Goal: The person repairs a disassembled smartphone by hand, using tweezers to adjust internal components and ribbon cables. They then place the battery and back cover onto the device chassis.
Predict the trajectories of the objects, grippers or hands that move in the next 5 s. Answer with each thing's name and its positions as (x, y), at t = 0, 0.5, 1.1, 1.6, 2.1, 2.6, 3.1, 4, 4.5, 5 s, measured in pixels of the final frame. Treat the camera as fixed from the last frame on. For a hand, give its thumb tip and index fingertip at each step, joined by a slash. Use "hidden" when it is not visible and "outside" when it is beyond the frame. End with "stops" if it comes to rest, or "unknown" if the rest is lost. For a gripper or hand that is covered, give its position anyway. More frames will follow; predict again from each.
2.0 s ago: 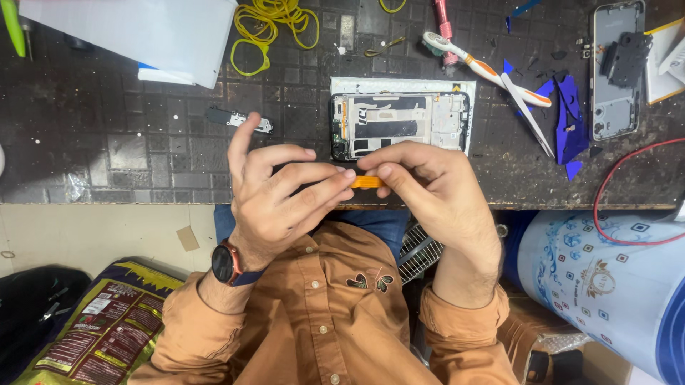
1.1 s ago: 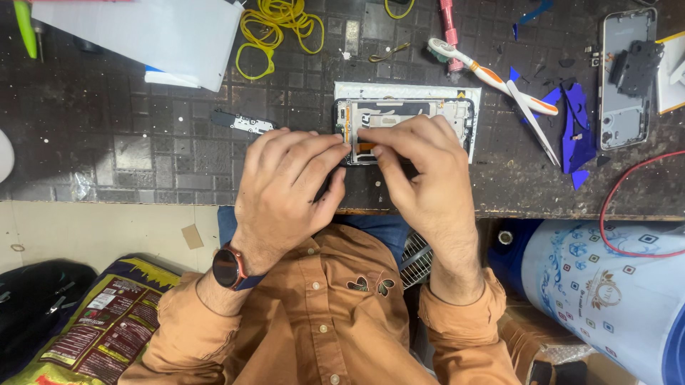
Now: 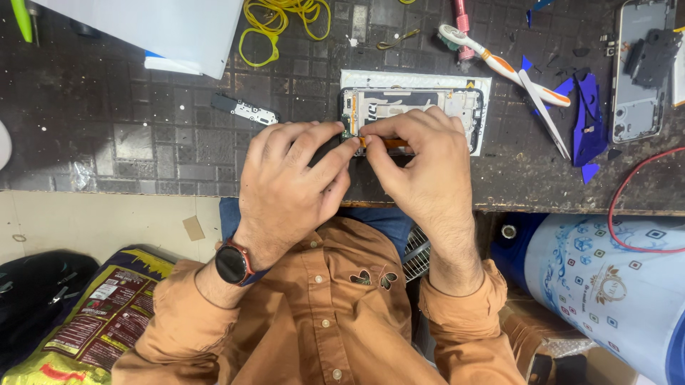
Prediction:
orange ribbon cable: (392, 142) (388, 143) (387, 145) (402, 144) (398, 147) (398, 147) (398, 144) (398, 140) (423, 141) (393, 148)
black and silver speaker module: (244, 109) (244, 109) (244, 109) (244, 109) (244, 109) (244, 109) (244, 109) (228, 105) (298, 96) (444, 210)
left hand: (339, 165)/(351, 141) (332, 173)/(349, 139) (333, 174)/(353, 139) (339, 174)/(356, 139) (337, 177)/(357, 142) (337, 180)/(357, 143) (333, 178)/(375, 143) (360, 194)/(357, 146) (361, 190)/(360, 151) (354, 192)/(371, 143)
right hand: (371, 140)/(369, 136) (370, 144)/(372, 136) (373, 144)/(373, 135) (443, 128)/(462, 119) (412, 155)/(433, 145) (410, 148)/(420, 141) (417, 142)/(421, 136) (262, 120)/(254, 76) (316, 132)/(308, 95) (434, 210)/(442, 190)

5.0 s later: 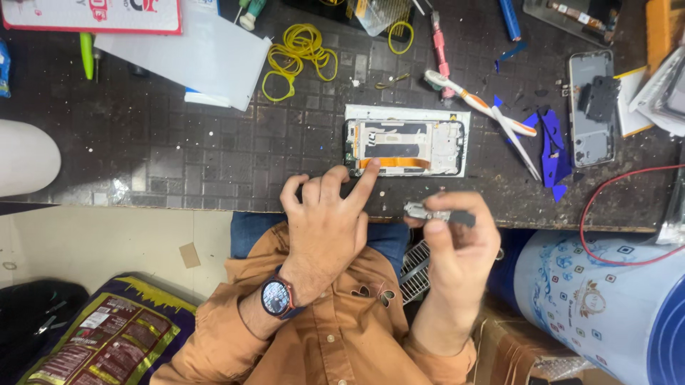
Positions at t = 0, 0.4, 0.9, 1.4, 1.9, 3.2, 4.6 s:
phone chassis frame: (405, 148) (405, 148) (405, 148) (405, 148) (416, 136) (416, 139) (425, 140)
black and silver speaker module: (439, 215) (419, 194) (376, 151) (370, 135) (366, 132) (362, 137) (345, 159)
left hand: (359, 205)/(375, 161) (357, 205)/(374, 162) (347, 195)/(335, 136) (362, 176)/(363, 95) (364, 180)/(364, 105) (359, 175)/(363, 105) (375, 183)/(374, 108)
right hand: (430, 215)/(436, 199) (409, 205)/(428, 193) (376, 171)/(384, 169) (375, 163)/(376, 151) (375, 164)/(369, 139) (360, 153)/(369, 116) (462, 162)/(486, 142)

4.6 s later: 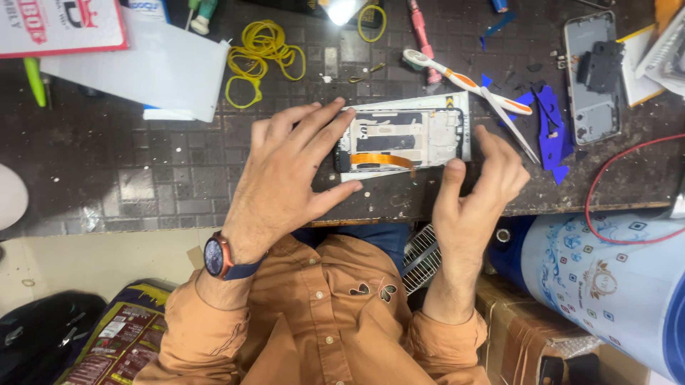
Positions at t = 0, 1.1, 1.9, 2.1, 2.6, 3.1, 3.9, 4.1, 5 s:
phone chassis frame: (400, 140) (372, 151) (377, 151) (378, 150) (381, 154) (379, 152) (378, 152) (377, 152) (373, 157)
metal tweezers: (511, 124) (511, 124) (519, 117) (626, 125) (637, 111) (631, 145) stops
small camera module: (561, 62) (561, 62) (561, 62) (561, 62) (561, 62) (567, 62) (561, 88) (545, 102) (471, 144)
left hand: (356, 187)/(346, 109) (349, 186)/(343, 114) (353, 189)/(339, 118) (353, 190)/(340, 117) (355, 190)/(341, 119) (355, 190)/(340, 118) (356, 189)/(340, 117) (355, 189)/(339, 118) (352, 195)/(337, 123)
right hand: (449, 156)/(474, 133) (405, 201)/(444, 133) (529, 150)/(537, 149) (600, 162)/(609, 158) (616, 137)/(638, 123) (569, 77)/(570, 67) (572, 78)/(577, 85) (550, 103)/(559, 101) (473, 149)/(480, 137)

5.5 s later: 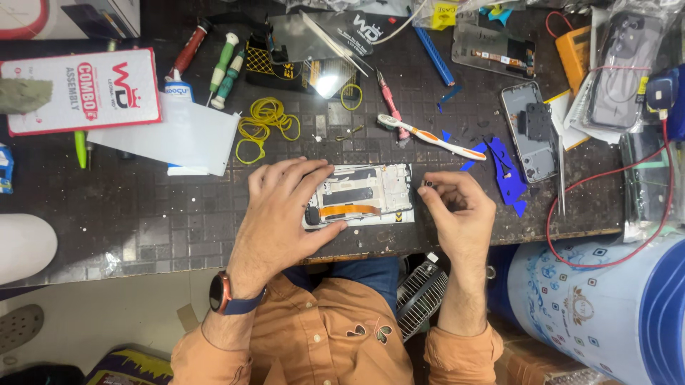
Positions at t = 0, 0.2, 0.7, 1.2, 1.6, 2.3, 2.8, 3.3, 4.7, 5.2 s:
small camera module: (427, 184) (427, 181) (406, 173) (399, 168) stops
right hand: (422, 189)/(429, 175) (425, 188)/(429, 172) (410, 178)/(402, 166) (406, 171)/(392, 160) (397, 181)/(398, 163) (399, 176)/(399, 163) (427, 179)/(428, 167) (388, 219)/(397, 194) unknown

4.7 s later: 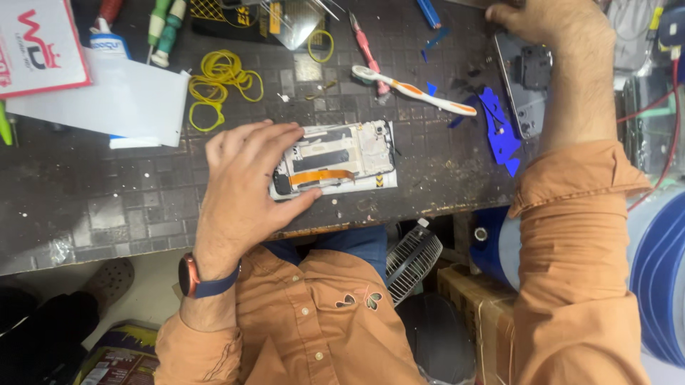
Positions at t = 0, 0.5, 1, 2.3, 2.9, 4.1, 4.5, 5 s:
orange ribbon cable: (322, 175) (322, 175) (322, 175) (331, 170) (325, 151) (350, 189) (350, 197) (337, 198)
phone chassis frame: (334, 157) (329, 158) (331, 157) (346, 149) (361, 117) (391, 149) (394, 158) (393, 158)
small camera module: (379, 132) (379, 132) (379, 132) (385, 123) (392, 66) (424, 96) (430, 104) (433, 103)
phone display panel: hidden outside outside (496, 156) (511, 175) (398, 210) (402, 210) (395, 223)
left hand: (317, 194)/(297, 131) (315, 196)/(293, 133) (315, 194)/(294, 132) (332, 186)/(335, 109) (348, 170)/(337, 86) (373, 207)/(364, 116) (376, 217)/(367, 126) (366, 224)/(362, 133)

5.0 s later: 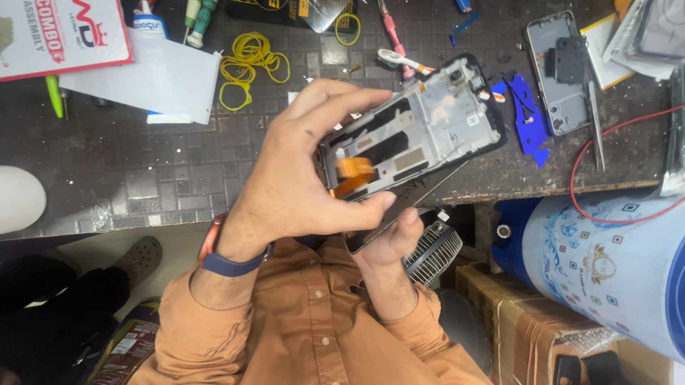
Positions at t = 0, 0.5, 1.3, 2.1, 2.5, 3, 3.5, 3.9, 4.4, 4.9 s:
orange ribbon cable: (354, 173) (359, 189) (253, 147) (325, 206) (344, 196) (346, 194) (368, 216) (349, 211) stops
phone chassis frame: (412, 130) (417, 134) (375, 99) (408, 145) (387, 157) (387, 156) (395, 180) (379, 183) (379, 184) (371, 187)
small camera module: (457, 76) (465, 80) hidden (453, 92) (448, 117) (441, 116) (452, 142) (434, 147) (433, 150) (429, 156)
phone display panel: (412, 199) (393, 223) (393, 174) (461, 189) (405, 196) (454, 186) (399, 221) (435, 211) (440, 197) (444, 183)
left hand: (382, 199)/(381, 103) (386, 208)/(384, 109) (346, 189)/(345, 64) (370, 216)/(373, 110) (369, 214)/(373, 115) (369, 209)/(368, 113) (349, 210)/(347, 152) (316, 190)/(302, 169) (298, 184)/(305, 171) (319, 207)/(305, 190)
right hand: (414, 214)/(387, 160) (431, 197)/(400, 140) (410, 217)/(354, 162) (404, 222)/(382, 126) (386, 212)/(368, 120) (389, 211)/(401, 118) (399, 226)/(392, 138) (379, 221)/(382, 139) (379, 223)/(382, 142) (375, 222)/(379, 148)

